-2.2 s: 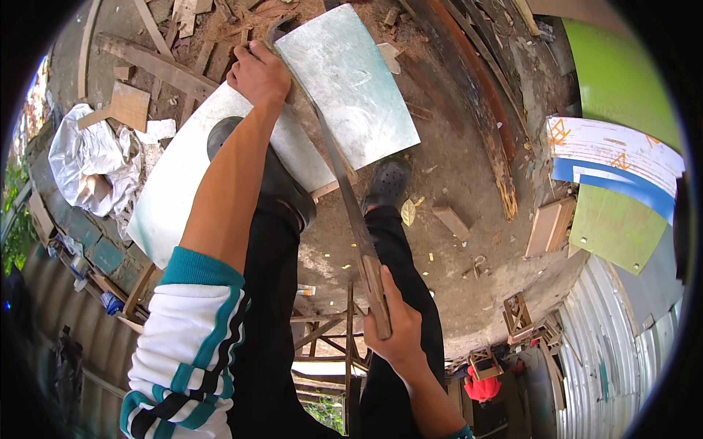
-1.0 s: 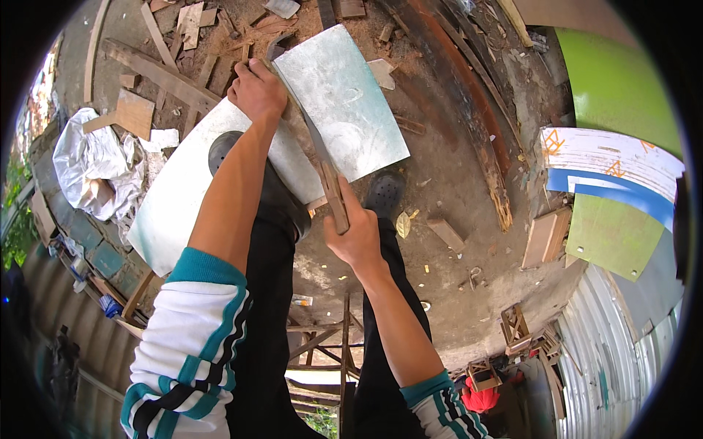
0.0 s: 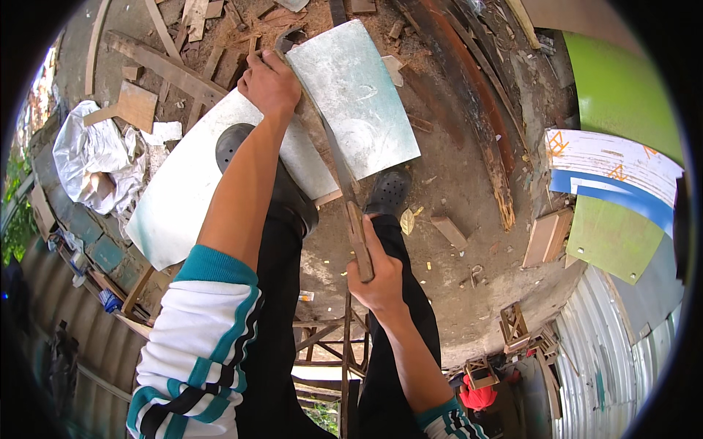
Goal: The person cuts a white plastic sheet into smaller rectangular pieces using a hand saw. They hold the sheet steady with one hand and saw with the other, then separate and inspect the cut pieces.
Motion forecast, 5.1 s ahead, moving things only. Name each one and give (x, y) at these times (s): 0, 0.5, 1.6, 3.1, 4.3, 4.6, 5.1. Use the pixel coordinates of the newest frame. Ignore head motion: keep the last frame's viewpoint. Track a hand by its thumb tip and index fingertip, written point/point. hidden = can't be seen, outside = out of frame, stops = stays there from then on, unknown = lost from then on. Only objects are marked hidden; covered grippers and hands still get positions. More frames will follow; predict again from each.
hand saw with wooden handle: (343, 178) (367, 235) (362, 222) (335, 160) (347, 186) (333, 164) (364, 235)
left hand: (270, 50)/(260, 55) (289, 48)/(255, 53) (300, 42)/(286, 40) (302, 24)/(287, 47) (304, 29)/(285, 48) (304, 28)/(287, 50) (306, 28)/(292, 52)
right hand: (354, 263)/(367, 218) (387, 336)/(399, 294) (380, 327)/(397, 282) (342, 243)/(357, 194) (367, 262)/(373, 220) (342, 240)/(357, 192) (381, 336)/(396, 297)

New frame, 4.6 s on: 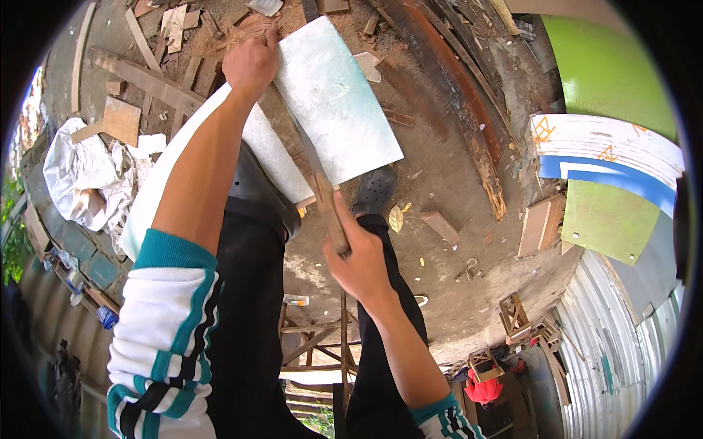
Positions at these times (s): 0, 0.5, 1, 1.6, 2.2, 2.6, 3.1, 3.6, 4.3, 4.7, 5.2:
hand saw with wooden handle: (313, 162) (348, 234) (322, 169) (332, 180) (321, 166) (346, 215) (328, 187) (333, 183) (346, 223) (327, 177) (324, 166)
right hand: (326, 240)/(339, 190) (372, 337)/(384, 296) (337, 252)/(348, 205) (358, 280)/(367, 237) (341, 256)/(351, 213) (367, 312)/(380, 266) (338, 276)/(354, 226) (348, 277)/(361, 229) (361, 312)/(376, 268) (343, 258)/(356, 213) (346, 238)/(353, 198)

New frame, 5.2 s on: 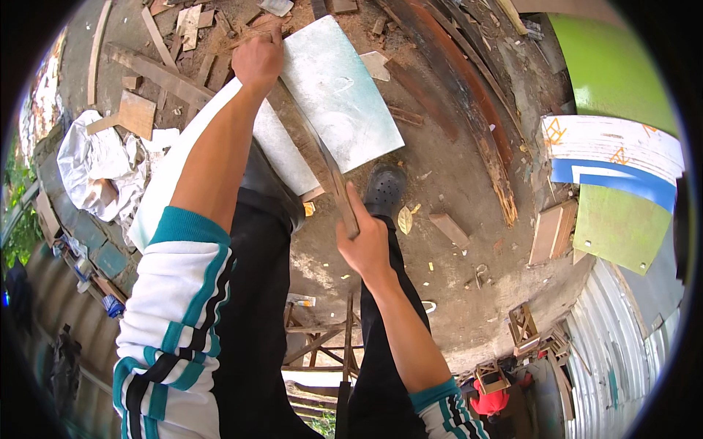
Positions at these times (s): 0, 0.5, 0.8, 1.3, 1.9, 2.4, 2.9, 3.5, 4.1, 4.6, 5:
hand saw with wooden handle: (327, 159) (329, 156) (354, 223) (337, 179) (336, 178) (340, 184) (348, 169) (412, 264) (517, 347) hidden hidden
small rectangular white plastic piece: (338, 93) (342, 92) (339, 95) (339, 94) (338, 93) (341, 94) (334, 80) (330, 67) (439, 271) hidden hidden
flat wooden strip: (289, 119) (292, 118) (291, 122) (290, 122) (289, 122) (290, 121) (293, 127) (292, 126) (182, 129) hidden hidden
left hand: (285, 27)/(269, 49) (283, 25)/(268, 48) (282, 27)/(269, 50) (279, 27)/(267, 50) (279, 26)/(264, 49) (280, 24)/(268, 46) (279, 25)/(268, 42) (268, 16)/(248, 39) (180, 227)/(238, 252) unknown
right hand: (347, 232)/(355, 192) (339, 230)/(353, 187) (373, 325)/(386, 283) (347, 270)/(362, 222) (348, 265)/(362, 220) (354, 259)/(365, 221) (359, 238)/(368, 204) (404, 284)/(419, 260) (516, 345)/(494, 344) unknown

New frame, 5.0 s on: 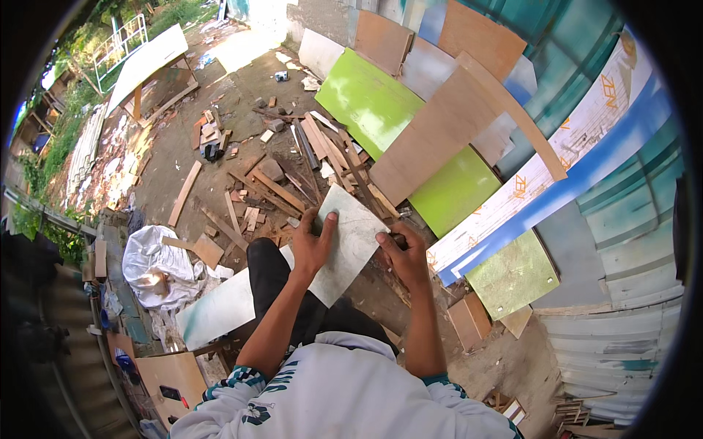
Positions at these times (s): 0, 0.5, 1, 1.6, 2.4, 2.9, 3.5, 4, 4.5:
hand saw with wooden handle: (373, 209) (369, 193) (369, 184) (355, 215) (358, 284) (336, 311) (366, 266) (345, 264) (288, 298)
small rectangular white plastic piece: (337, 244) (325, 235) (315, 240) (312, 254) (249, 324) (295, 308) (374, 276) (318, 245) (318, 245)
flat wooden strip: hidden hidden hidden hidden hidden hidden (235, 294) (202, 324) (193, 326)
left hand: (334, 215)/(318, 208) (319, 200)/(299, 200) (308, 196)/(294, 201) (300, 211)/(284, 217) (216, 288)/(226, 295) (255, 292)/(264, 293) (268, 328)/(279, 334) (264, 342)/(275, 348) (262, 332)/(270, 339)
right hand: (377, 236)/(381, 239) (374, 214)/(376, 216) (382, 211)/(381, 210) (355, 229)/(356, 226) (355, 291)/(362, 296) (325, 318)/(332, 318) (367, 281)/(371, 282) (346, 278)/(354, 279) (284, 312)/(290, 309)

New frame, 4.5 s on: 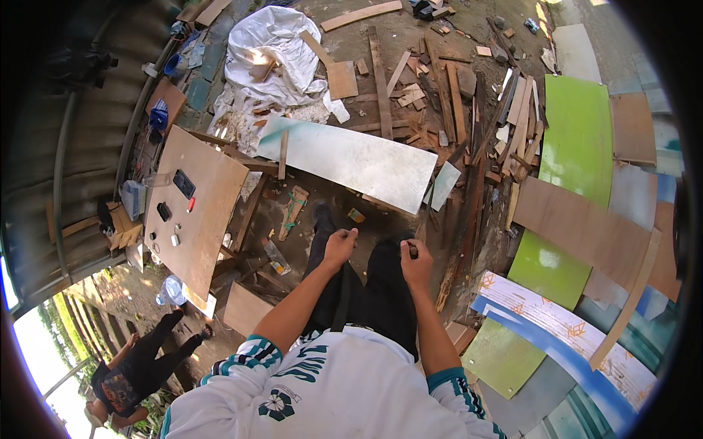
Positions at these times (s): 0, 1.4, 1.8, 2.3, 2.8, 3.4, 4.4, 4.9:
hand saw with wooden handle: (418, 233) (374, 164) (394, 162) (439, 217) (438, 222) (438, 232) (464, 209) (461, 200)
long white plastic sheet: (349, 159) (349, 159) (349, 159) (349, 159) (349, 159) (367, 179) (352, 189) (354, 191)
flat wooden strip: (283, 155) (308, 161) (377, 168) (424, 213) (432, 240) (422, 257) (440, 206) (433, 193)
left hand: (356, 229)/(355, 239) (312, 172)/(307, 180) (366, 197)/(363, 197) (406, 241)/(405, 234) (404, 266)/(408, 252) (397, 257)/(402, 242) (403, 213)/(407, 188) (406, 215)/(407, 192)
right hand: (404, 242)/(408, 242) (335, 195)/(339, 192) (368, 194)/(374, 193) (413, 232)/(421, 232) (415, 251)/(426, 251) (408, 260)/(414, 263) (431, 221)/(442, 216) (423, 208)/(434, 203)

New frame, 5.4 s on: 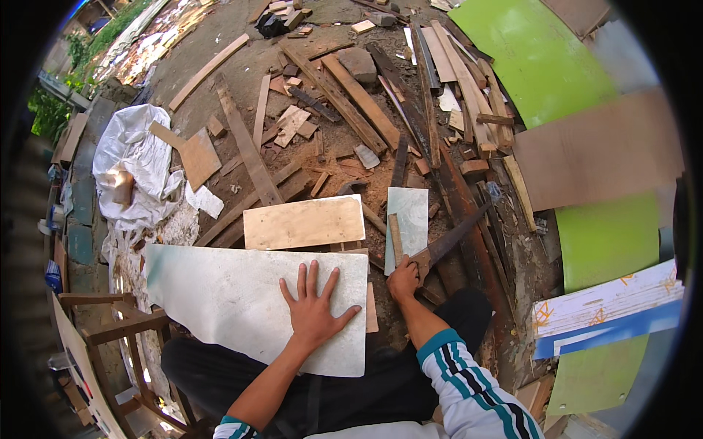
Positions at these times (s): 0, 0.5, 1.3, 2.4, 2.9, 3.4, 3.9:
hand saw with wooden handle: (448, 239) (435, 251) (459, 265) stops
long white plastic sheet: (264, 302) (253, 293) (243, 246) (251, 264) (249, 266) (250, 265) hidden
flat wooden strip: (395, 244) (380, 244) (359, 271) (390, 234) stops
left hand: (358, 310)/(337, 273) (348, 289)/(325, 251) (318, 174)/(300, 161) (350, 211)/(325, 187) stops
right hand: (395, 273)/(407, 257) (374, 273)/(385, 261) (366, 287)/(382, 281) (387, 255)/(396, 252) (379, 253)/(394, 250) (379, 256)/(395, 240) (380, 254)/(394, 240)

